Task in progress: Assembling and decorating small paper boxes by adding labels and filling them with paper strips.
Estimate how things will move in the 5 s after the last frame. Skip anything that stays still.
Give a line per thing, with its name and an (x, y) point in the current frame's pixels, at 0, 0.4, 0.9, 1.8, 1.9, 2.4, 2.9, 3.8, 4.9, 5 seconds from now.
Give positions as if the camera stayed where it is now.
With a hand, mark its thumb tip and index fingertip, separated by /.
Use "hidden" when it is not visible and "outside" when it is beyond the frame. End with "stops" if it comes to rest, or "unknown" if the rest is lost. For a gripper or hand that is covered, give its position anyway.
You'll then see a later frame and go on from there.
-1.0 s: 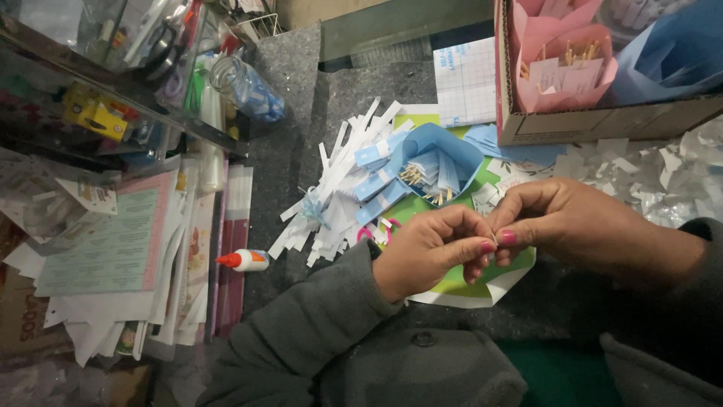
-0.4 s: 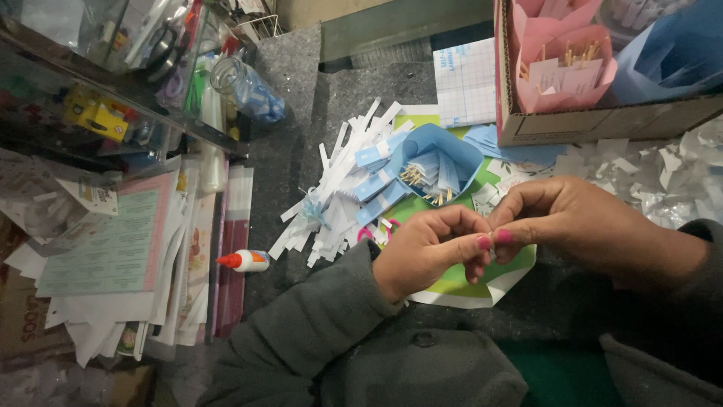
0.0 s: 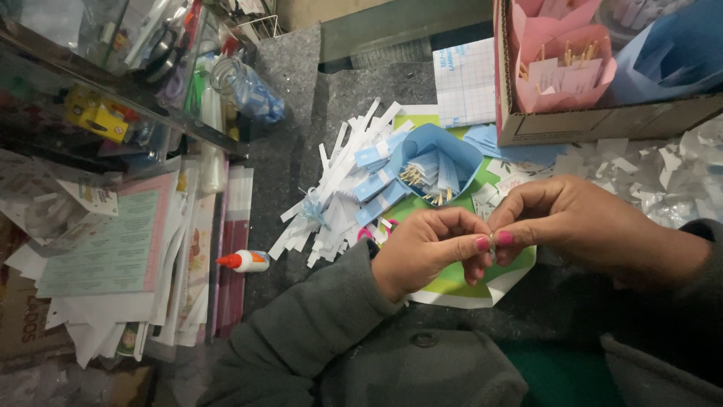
small piece of clear adhesive label: (493, 240) (492, 239) (492, 238) (492, 236) (492, 235) (487, 226) stops
left hand: (478, 241)/(487, 243) (478, 241)/(486, 244) (479, 239)/(485, 241) (477, 238)/(486, 242) (477, 238)/(486, 242) (478, 234)/(484, 237) (480, 237)/(490, 229) (478, 235)/(483, 240) (475, 227)/(483, 227) (475, 228)/(483, 227)
right hand: (502, 236)/(496, 241) (496, 233)/(495, 241) (496, 232)/(494, 239) (497, 235)/(492, 239) (497, 235)/(493, 239) (501, 241)/(494, 232) (495, 232)/(493, 230) (503, 243)/(491, 235) (500, 237)/(489, 228) (500, 239)/(489, 228)

